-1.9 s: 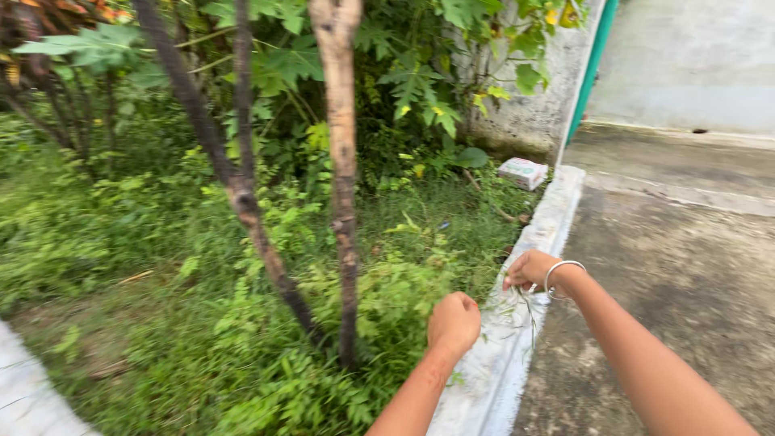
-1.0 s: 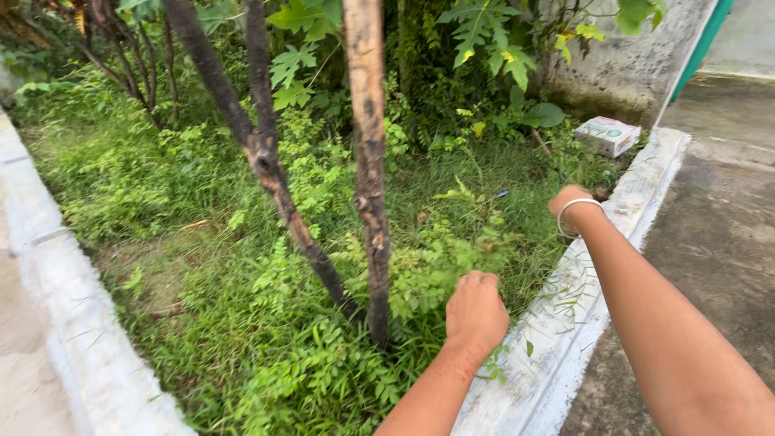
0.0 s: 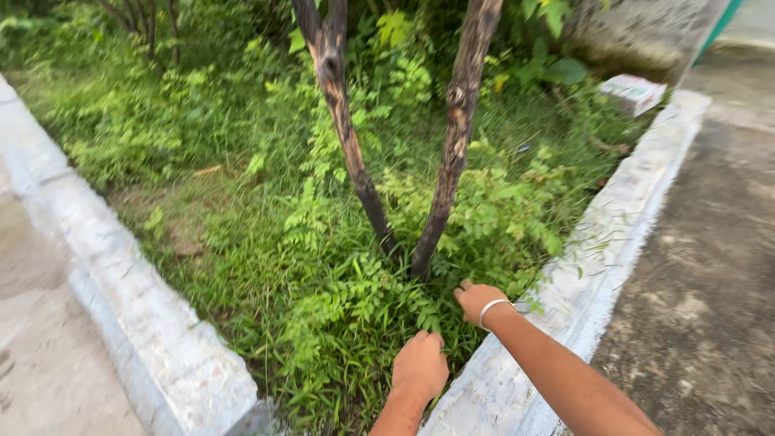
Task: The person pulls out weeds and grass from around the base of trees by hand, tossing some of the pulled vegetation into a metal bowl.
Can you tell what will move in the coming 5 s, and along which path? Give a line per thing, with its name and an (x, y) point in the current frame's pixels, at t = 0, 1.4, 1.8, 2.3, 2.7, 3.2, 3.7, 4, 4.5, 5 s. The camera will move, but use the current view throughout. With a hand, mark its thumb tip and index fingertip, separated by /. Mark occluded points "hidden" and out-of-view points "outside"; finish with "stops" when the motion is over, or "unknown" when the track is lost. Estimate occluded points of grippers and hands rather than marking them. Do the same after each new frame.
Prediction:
bunch of long green grass: hidden hidden hidden (360, 380) (373, 406) (376, 409) (367, 409) (347, 367) (321, 317) (278, 269)
left hand: (440, 358)/(439, 350) (379, 375)/(381, 368) (361, 382)/(384, 374) (336, 366)/(343, 354) (354, 380)/(361, 371) (361, 389)/(365, 380) (347, 385)/(356, 379) (314, 354)/(349, 349) (309, 316)/(331, 312) (265, 264)/(282, 272)
right hand: (467, 313)/(459, 296) (364, 370)/(362, 368) (375, 430)/(374, 414) (390, 269)/(389, 268) (405, 308)/(407, 297) (387, 320)/(390, 328) (390, 264)/(391, 272) (344, 273)/(347, 290) (324, 329)/(324, 330) (384, 237)/(380, 237)

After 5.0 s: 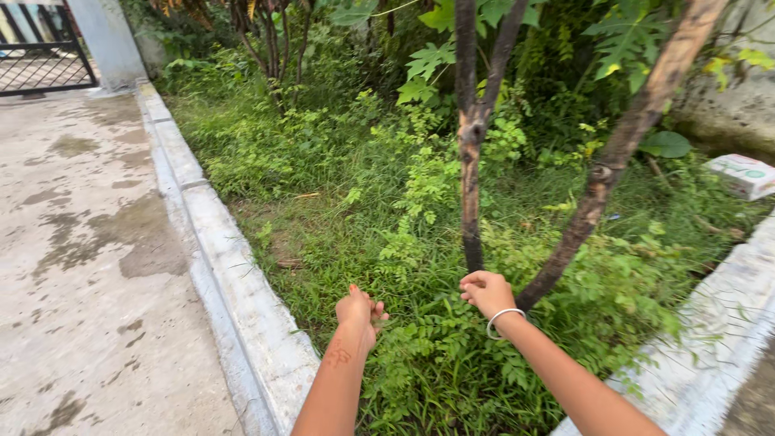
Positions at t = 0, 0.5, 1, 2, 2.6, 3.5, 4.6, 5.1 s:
bunch of long green grass: (363, 294) (360, 323) (363, 299) (351, 287) (339, 286) (338, 268) (308, 296) (296, 302)
left hand: (353, 287)/(367, 298) (360, 326)/(370, 332) (370, 310)/(382, 309) (364, 303)/(367, 298) (353, 301)/(355, 302) (349, 282)/(363, 282) (324, 314)/(326, 305) (304, 306)/(313, 309)
right hand: (467, 284)/(462, 283) (412, 310)/(410, 314) (407, 273)/(405, 282) (432, 283)/(433, 262) (463, 304)/(468, 306) (391, 264)/(402, 282) (439, 281)/(438, 269) (414, 255)/(413, 258)

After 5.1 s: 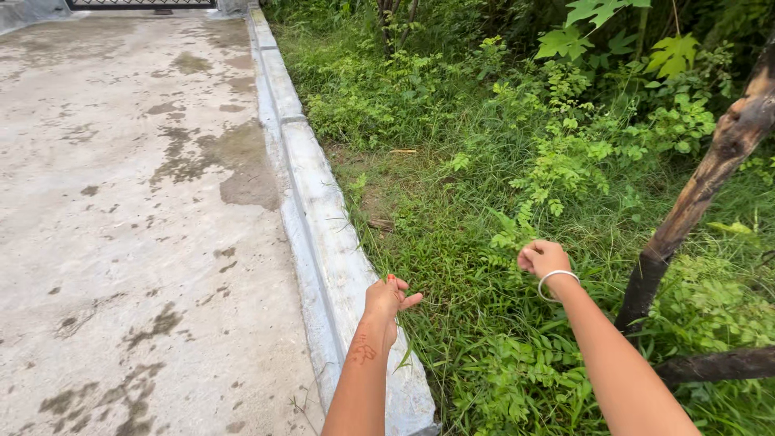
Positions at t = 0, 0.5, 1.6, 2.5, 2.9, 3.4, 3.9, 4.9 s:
bunch of long green grass: (385, 272) (403, 260) (411, 248) (362, 274) (386, 265) (390, 255) (349, 286) (384, 266)
left hand: (393, 279)/(403, 285) (408, 272)/(421, 280) (417, 259)/(424, 254) (383, 285)/(386, 280) (402, 283)/(411, 283) (393, 268)/(398, 267) (362, 294)/(363, 297) (392, 283)/(392, 283)
right hand: (525, 249)/(522, 251) (547, 308)/(556, 315) (475, 265)/(451, 269) (434, 374)/(429, 373) (459, 297)/(460, 285) (400, 318)/(403, 309) (442, 332)/(444, 312) (435, 283)/(421, 284)

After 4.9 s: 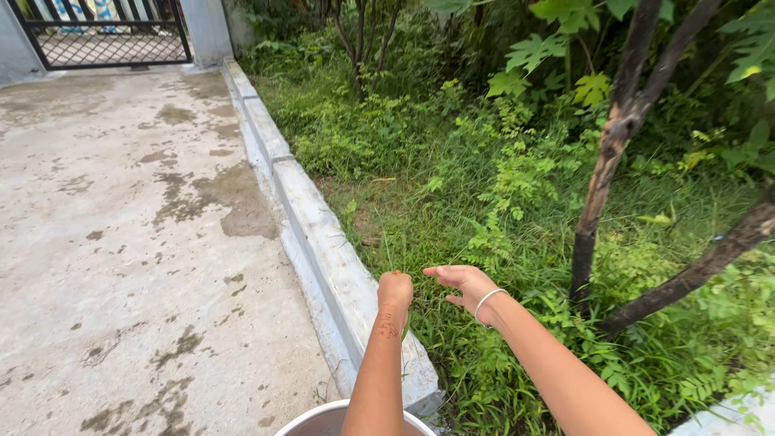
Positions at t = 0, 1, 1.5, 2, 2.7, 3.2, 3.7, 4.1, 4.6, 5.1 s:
bunch of long green grass: (395, 264) (434, 274) (424, 277) (423, 280) (420, 282) (440, 263) (443, 249) (400, 266) (357, 295) (359, 287)
left hand: (403, 276)/(403, 278) (443, 290)/(452, 293) (431, 286)/(441, 293) (431, 290)/(441, 296) (426, 291)/(434, 295) (442, 280)/(452, 285) (448, 257)/(459, 260) (400, 273)/(407, 270) (360, 297)/(370, 295) (370, 293)/(372, 292)
right hand: (439, 269)/(427, 272) (515, 279)/(517, 261) (503, 268)/(501, 262) (504, 293)/(492, 272) (504, 295)/(501, 298) (466, 287)/(471, 278) (462, 258)/(473, 266) (447, 276)/(448, 279) (429, 332)/(432, 323) (453, 311)/(452, 317)

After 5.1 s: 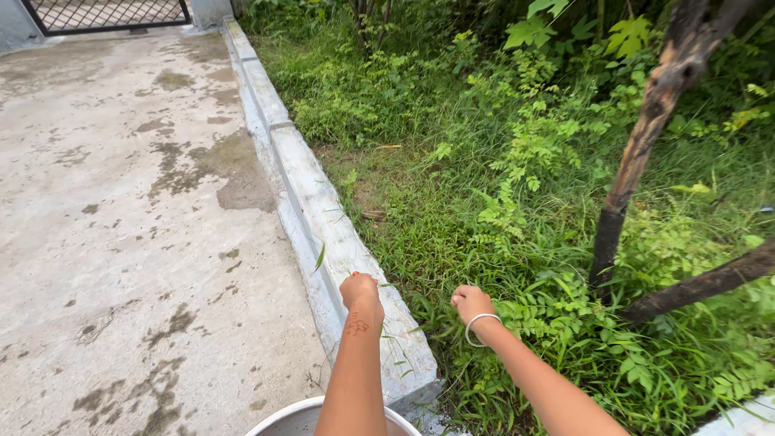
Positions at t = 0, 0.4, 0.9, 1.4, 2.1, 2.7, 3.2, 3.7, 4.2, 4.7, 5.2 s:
bunch of long green grass: (351, 270) (426, 232) (460, 224) (446, 232) (457, 230) (491, 227) (459, 230) (437, 214) (350, 256) (344, 274) (345, 269)
left hand: (364, 276)/(366, 275) (442, 252)/(442, 254) (471, 253)/(459, 245) (452, 253)/(448, 257) (462, 256)/(461, 262) (492, 254)/(491, 262) (462, 248)/(482, 255) (453, 240)/(456, 238) (364, 266)/(369, 263) (353, 285)/(360, 283) (352, 274)/(363, 278)
right hand: (454, 296)/(454, 303) (521, 249)/(515, 257) (591, 288)/(591, 287) (576, 305)/(578, 307) (595, 308)/(598, 310) (604, 239)/(616, 256) (551, 241)/(542, 253) (488, 280)/(482, 269) (515, 272)/(512, 269) (398, 288)/(403, 277) (434, 277)/(432, 284)

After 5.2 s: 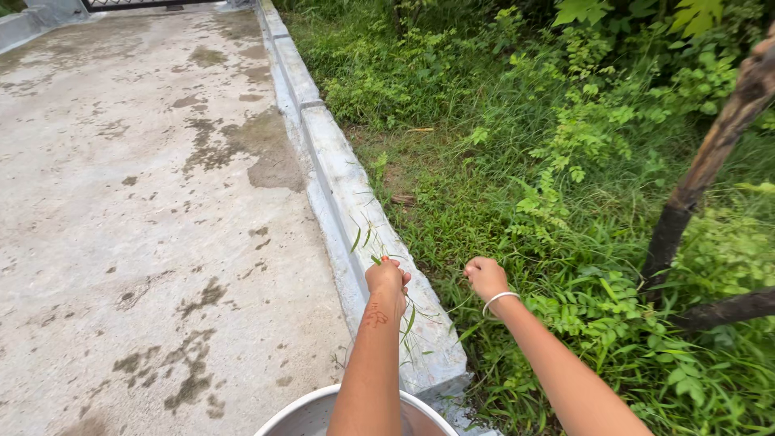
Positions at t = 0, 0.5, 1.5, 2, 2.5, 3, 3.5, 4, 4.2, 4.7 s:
bunch of long green grass: (378, 254) (505, 219) outside outside outside hidden hidden hidden hidden hidden
left hand: (384, 260)/(396, 264) (517, 233)/(529, 238) outside outside outside outside outside outside outside (703, 384)/(664, 363)
right hand: (469, 268)/(467, 275) (521, 233)/(520, 237) outside outside outside outside outside outside outside (700, 384)/(726, 381)

